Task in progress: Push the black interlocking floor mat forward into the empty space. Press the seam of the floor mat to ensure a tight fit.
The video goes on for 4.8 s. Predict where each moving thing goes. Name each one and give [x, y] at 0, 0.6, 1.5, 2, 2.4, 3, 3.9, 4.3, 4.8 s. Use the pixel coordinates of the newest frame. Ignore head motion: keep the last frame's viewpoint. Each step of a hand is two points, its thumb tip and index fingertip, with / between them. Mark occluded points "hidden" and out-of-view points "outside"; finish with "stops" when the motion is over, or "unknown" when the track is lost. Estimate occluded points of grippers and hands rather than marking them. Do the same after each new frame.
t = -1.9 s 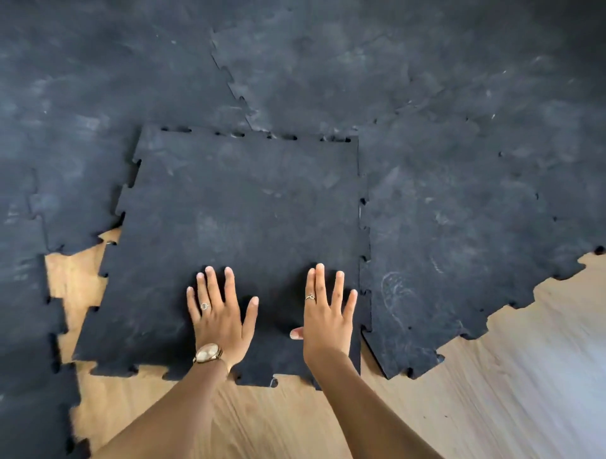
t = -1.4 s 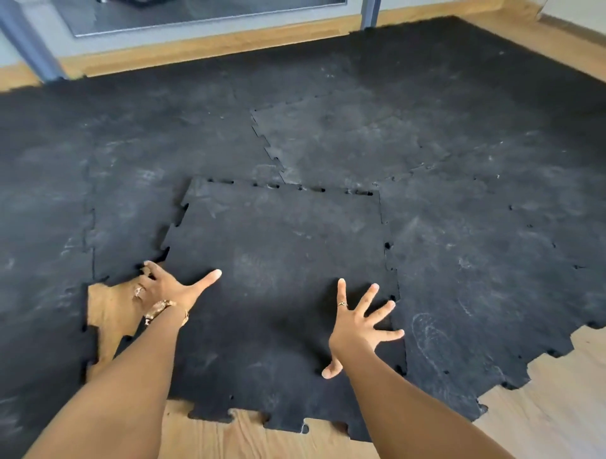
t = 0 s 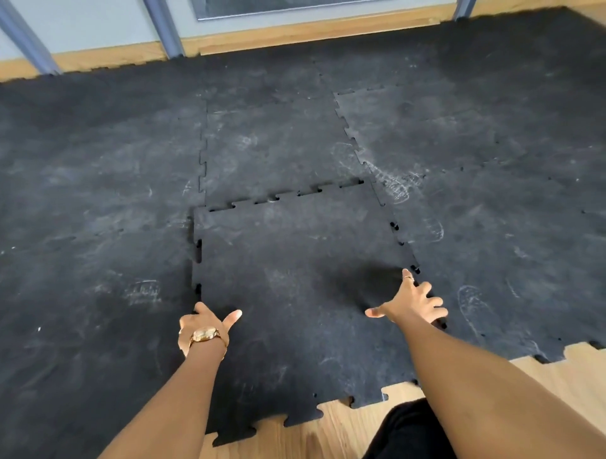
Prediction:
black interlocking floor mat tile: [303, 289] [292, 293] [294, 288] [295, 277] [298, 273] [297, 270] [294, 286] [296, 275] [296, 278]
left hand: [237, 310]/[197, 314] [237, 317]/[197, 329] [371, 323]/[394, 257] [369, 324]/[394, 257] [364, 317]/[404, 253] [367, 297]/[410, 253] [363, 263]/[342, 226] [354, 219]/[325, 207] [352, 218]/[324, 206]
right hand: [366, 315]/[406, 273] [375, 321]/[411, 277] [376, 343]/[436, 306] [397, 334]/[439, 295] [401, 325]/[436, 295] [394, 338]/[424, 297] [413, 267]/[414, 259] [399, 260]/[405, 268] [355, 195]/[363, 176]

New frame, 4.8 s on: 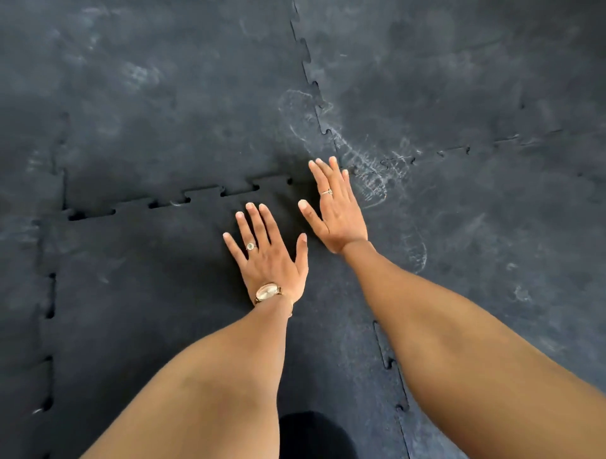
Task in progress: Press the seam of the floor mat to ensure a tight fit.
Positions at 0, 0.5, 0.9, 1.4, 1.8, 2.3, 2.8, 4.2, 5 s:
black interlocking floor mat tile: [208, 329] [218, 325] [218, 321] [227, 306] [216, 307] [220, 306] [220, 294] [210, 290] [207, 292]
left hand: [298, 235]/[258, 210] [298, 235]/[258, 210] [298, 235]/[259, 210] [209, 180]/[169, 170] [206, 180]/[175, 165] [204, 144]/[186, 130] [209, 137]/[189, 111] [119, 146]/[118, 130] [104, 175]/[81, 155]
right hand: [305, 197]/[320, 162] [293, 201]/[315, 162] [276, 130]/[293, 100] [276, 126]/[290, 110] [222, 130]/[238, 105] [235, 136]/[241, 115] [239, 147]/[265, 125] [155, 173]/[188, 152] [114, 180]/[156, 161]

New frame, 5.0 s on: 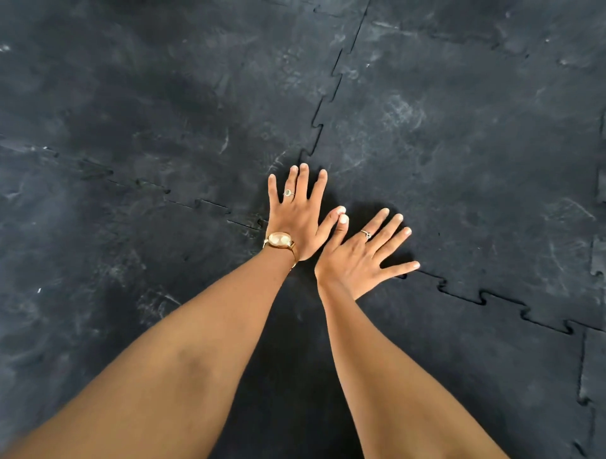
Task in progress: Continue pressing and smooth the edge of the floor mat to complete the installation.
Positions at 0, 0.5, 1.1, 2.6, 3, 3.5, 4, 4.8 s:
black interlocking floor mat tile: [388, 393] [384, 404] [391, 390] [392, 440] [392, 457] outside outside outside
left hand: [336, 208]/[318, 173] [321, 182]/[314, 166] [292, 223]/[260, 187] [274, 287]/[257, 249] [273, 371]/[263, 327] [279, 396]/[275, 338] [263, 372]/[252, 331] outside/[255, 380]
right hand: [344, 220]/[386, 214] [347, 219]/[388, 213] [332, 255]/[377, 246] [305, 332]/[342, 306] [305, 333]/[342, 307] [308, 332]/[343, 308] [283, 436]/[315, 395] outside/[311, 418]

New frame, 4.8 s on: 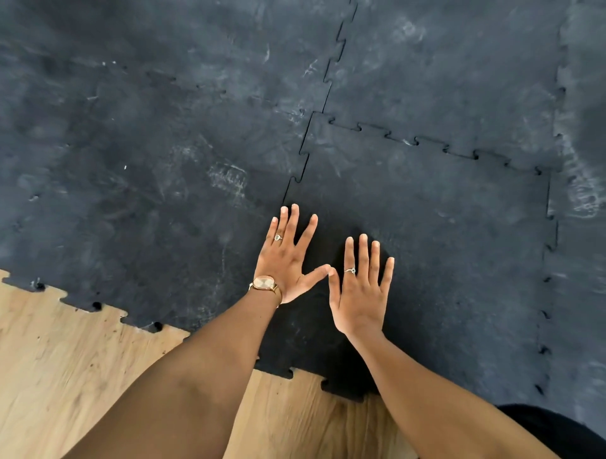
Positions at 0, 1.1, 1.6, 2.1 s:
left hand: [329, 262]/[311, 215] [305, 301]/[291, 264] [313, 314]/[299, 265] [319, 285]/[303, 244]
right hand: [334, 269]/[354, 242] [330, 271]/[352, 238] [328, 273]/[349, 238] [337, 298]/[359, 268]

